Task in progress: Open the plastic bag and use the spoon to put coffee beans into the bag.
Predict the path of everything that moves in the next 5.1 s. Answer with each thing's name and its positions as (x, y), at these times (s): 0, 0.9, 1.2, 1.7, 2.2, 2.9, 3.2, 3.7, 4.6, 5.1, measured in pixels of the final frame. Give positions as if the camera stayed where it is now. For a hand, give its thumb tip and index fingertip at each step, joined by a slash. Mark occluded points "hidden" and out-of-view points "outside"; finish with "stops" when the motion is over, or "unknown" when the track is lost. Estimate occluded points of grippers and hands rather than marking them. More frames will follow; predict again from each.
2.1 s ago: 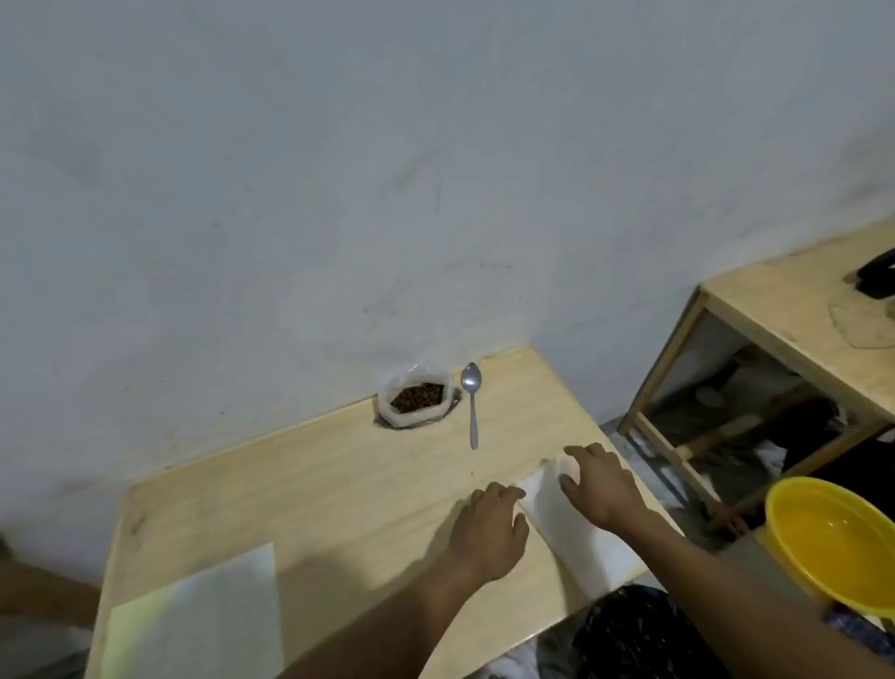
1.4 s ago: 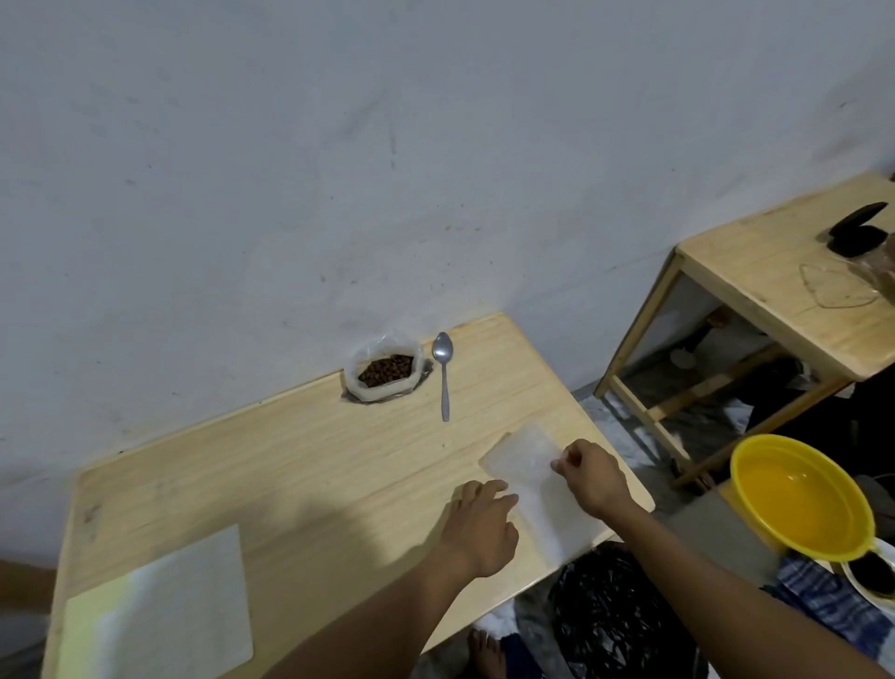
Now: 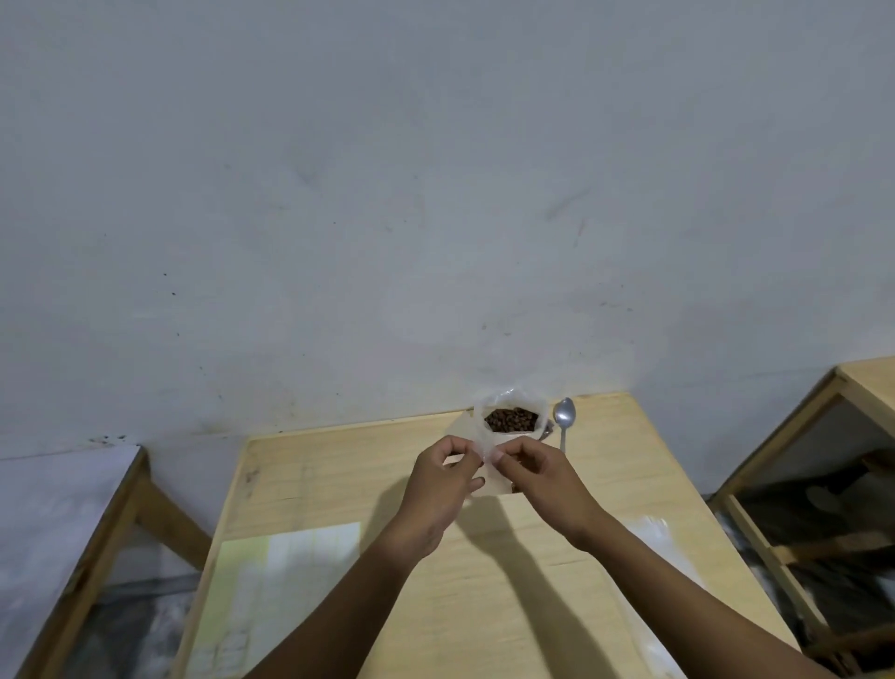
metal spoon: (564, 424) (564, 424) (564, 424) (564, 424) (564, 424) (574, 428) (590, 409) (560, 387) (541, 421) (546, 406)
clear plastic zip bag: (480, 455) (472, 461) (479, 485) (488, 480) (470, 487) (470, 471) (470, 459) (469, 460) (456, 471) (467, 454)
left hand: (481, 451)/(485, 460) (467, 471)/(447, 438) (473, 468)/(465, 435) (496, 502)/(468, 440) (483, 500)/(447, 445) (480, 476)/(438, 432) (480, 464)/(442, 422) (479, 466)/(445, 421) (470, 478)/(433, 435) (482, 457)/(449, 419)
right hand: (494, 454)/(491, 464) (502, 436)/(509, 450) (511, 448)/(516, 450) (515, 461)/(524, 460) (572, 457)/(575, 476) (580, 448)/(585, 452) (601, 430)/(596, 421) (579, 373)/(579, 373) (566, 419)/(557, 416) (582, 399)/(571, 395)

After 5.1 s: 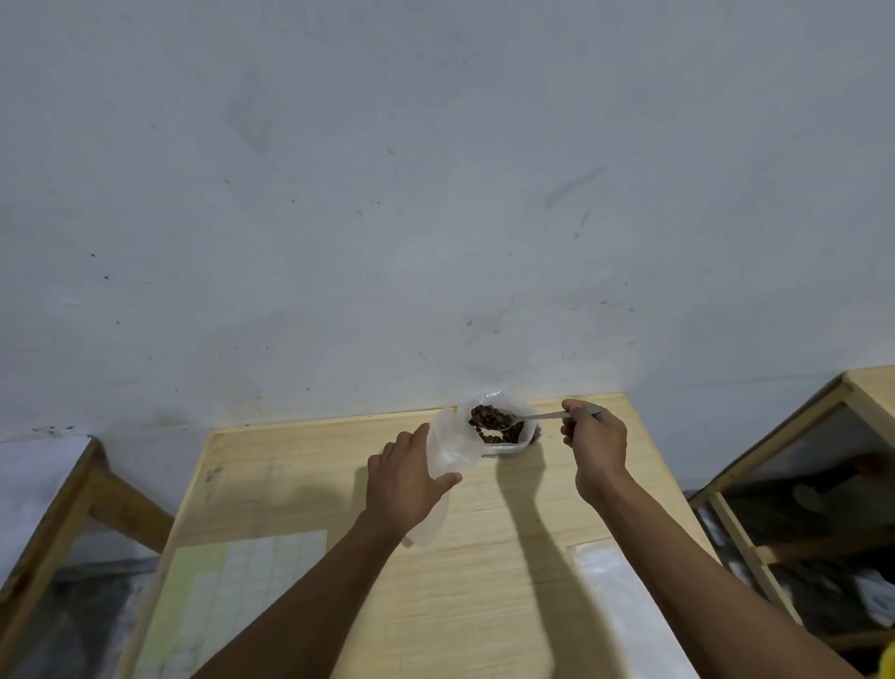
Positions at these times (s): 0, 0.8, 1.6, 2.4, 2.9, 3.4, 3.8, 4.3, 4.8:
metal spoon: (533, 417) (493, 423) (520, 424) (521, 416) (492, 411) (505, 412) (502, 490) (495, 501) (492, 520)
clear plastic zip bag: (443, 469) (419, 467) (425, 457) (429, 454) (430, 444) (416, 446) (410, 468) (417, 474) (434, 472)
left hand: (460, 469)/(427, 424) (432, 469)/(408, 421) (436, 465)/(410, 418) (441, 464)/(415, 418) (440, 445)/(412, 398) (427, 450)/(397, 405) (425, 477)/(396, 431) (433, 485)/(404, 435) (462, 482)/(414, 416)
right hand: (573, 410)/(562, 405) (536, 418)/(522, 411) (541, 433)/(531, 425) (556, 429)/(547, 419) (529, 422)/(518, 415) (551, 418)/(539, 412) (546, 488)/(532, 484) (526, 477)/(540, 471) (468, 443)/(457, 457)

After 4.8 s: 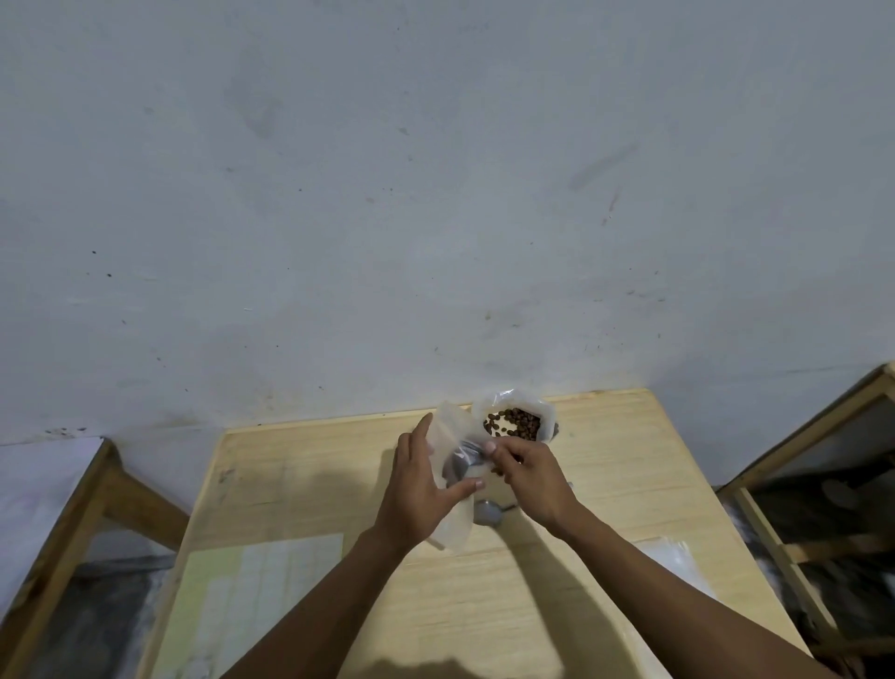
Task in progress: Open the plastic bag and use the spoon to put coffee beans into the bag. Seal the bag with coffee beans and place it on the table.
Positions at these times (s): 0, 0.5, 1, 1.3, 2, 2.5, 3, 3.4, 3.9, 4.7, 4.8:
clear plastic zip bag: (453, 475) (457, 490) (453, 534) (443, 563) (424, 611) (424, 612) (447, 572) (421, 591) (423, 615) (435, 623) (435, 623)
left hand: (483, 485)/(431, 415) (449, 437)/(457, 437) (439, 461)/(445, 464) (436, 484)/(436, 490) (419, 506)/(419, 526) (410, 514)/(417, 529) (439, 565)/(424, 528) (410, 593)/(402, 580) (418, 628)/(390, 573) (574, 592)/(566, 566) (611, 610)/(600, 578)
right hand: (489, 444)/(478, 459) (484, 423)/(499, 454) (459, 464)/(468, 470) (452, 488)/(463, 496) (433, 517)/(447, 526) (452, 516)/(473, 537) (461, 530)/(479, 546) (460, 586)/(455, 589) (460, 620)/(461, 580) (659, 589)/(672, 565) (677, 608)/(705, 581)

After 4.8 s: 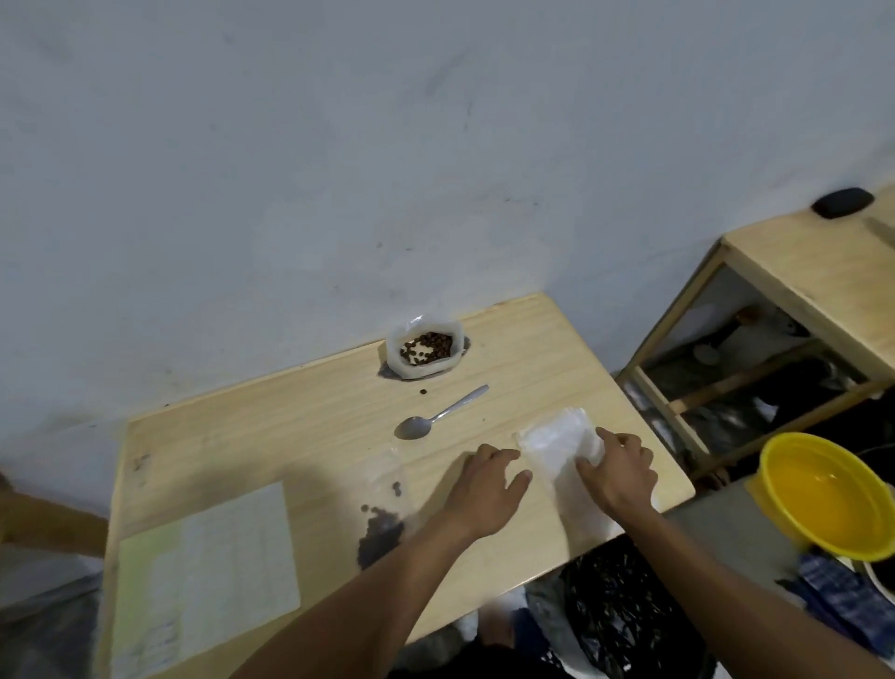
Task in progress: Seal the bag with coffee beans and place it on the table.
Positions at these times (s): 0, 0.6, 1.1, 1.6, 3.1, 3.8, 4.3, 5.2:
metal spoon: (439, 414) (439, 414) (439, 414) (439, 414) (439, 414) (439, 414) (439, 414) (432, 397)
clear plastic zip bag: (579, 472) (581, 466) (534, 448) (407, 402) (380, 454) (379, 420) (363, 404) (345, 385)
left hand: (526, 471)/(517, 451) (555, 491)/(549, 469) (497, 403)/(498, 409) (413, 381)/(420, 385) (383, 440)/(376, 411) (413, 435)/(365, 385) (382, 435)/(351, 384) (358, 417)/(318, 367)
right hand: (578, 457)/(598, 432) (590, 466)/(606, 447) (554, 433)/(529, 417) (424, 388)/(422, 401) (406, 398)/(402, 409) (413, 388)/(413, 402) (425, 384)/(417, 389) (467, 405)/(459, 408)

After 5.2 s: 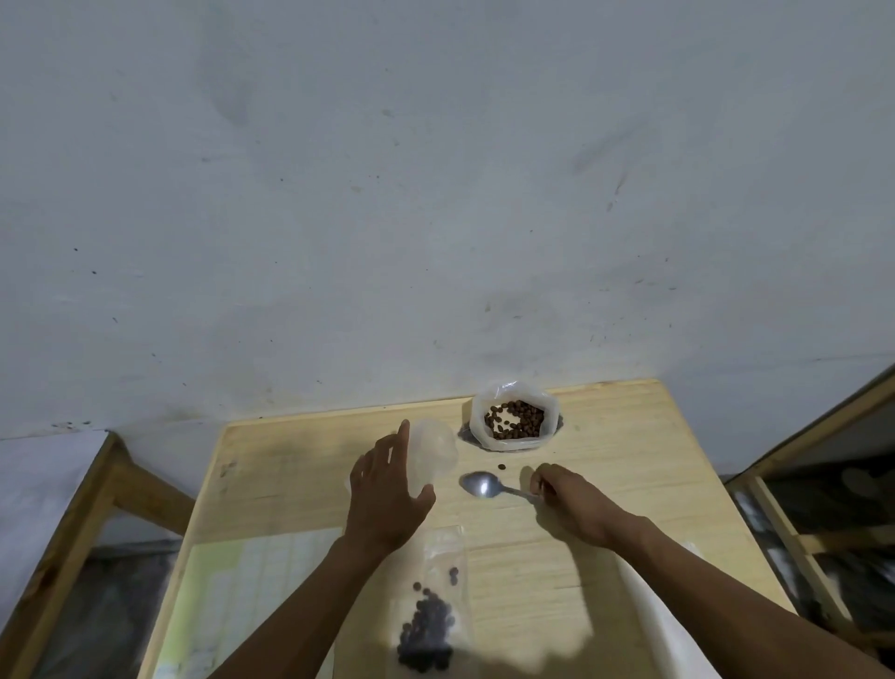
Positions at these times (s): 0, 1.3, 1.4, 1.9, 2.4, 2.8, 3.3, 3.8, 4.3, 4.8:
metal spoon: (515, 491) (544, 434) (544, 433) (530, 412) (496, 410) (542, 395) (533, 417) (532, 433) (535, 409) (484, 408)
clear plastic zip bag: (425, 459) (469, 441) (468, 440) (452, 442) (440, 438) (432, 441) (455, 440) (454, 441) (448, 440) (449, 434)
left hand: (429, 485)/(400, 422) (474, 471)/(452, 417) (473, 470)/(452, 415) (460, 467)/(437, 410) (449, 461)/(427, 409) (442, 464)/(417, 412) (459, 465)/(442, 417) (460, 465)/(442, 413) (455, 472)/(435, 420) (459, 457)/(435, 402)
right hand: (549, 499)/(540, 500) (581, 423)/(556, 429) (584, 421)/(559, 428) (584, 400)/(559, 405) (542, 401)/(520, 402) (581, 391)/(563, 386) (565, 422)/(549, 419) (568, 435)/(547, 435) (588, 408)/(565, 409) (517, 404)/(499, 401)

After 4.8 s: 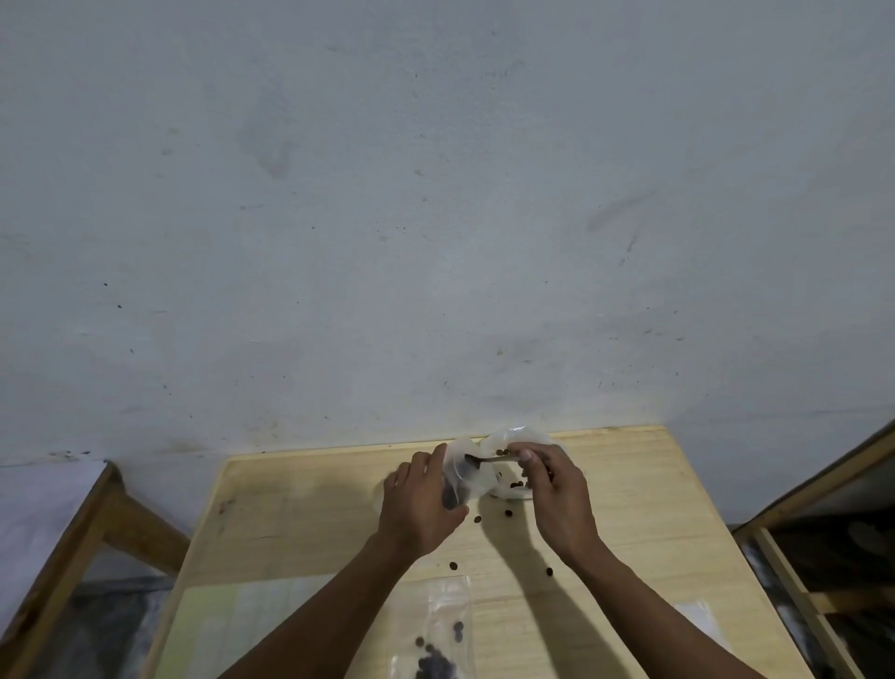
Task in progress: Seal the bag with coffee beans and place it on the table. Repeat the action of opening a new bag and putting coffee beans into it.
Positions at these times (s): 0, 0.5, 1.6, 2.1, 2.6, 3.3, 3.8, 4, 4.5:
metal spoon: (501, 458) (554, 514) (562, 624) stops
clear plastic zip bag: (456, 477) (417, 500) (451, 584) (437, 631) (429, 640) (427, 630) (442, 645) (437, 654) (432, 657)
left hand: (467, 503)/(443, 444) (437, 526)/(397, 465) (443, 563)/(424, 520) (406, 568)/(409, 577) (409, 575)/(410, 590) (379, 570)/(384, 571) (415, 677)/(395, 617) outside/(391, 623) (405, 667)/(387, 606)
right hand: (528, 450)/(510, 447) (610, 493)/(583, 500) (480, 546)/(471, 561) (438, 583)/(448, 595) (429, 593)/(438, 595) (447, 593)/(447, 558) (466, 658)/(474, 593) outside/(458, 635) (466, 663)/(475, 617)

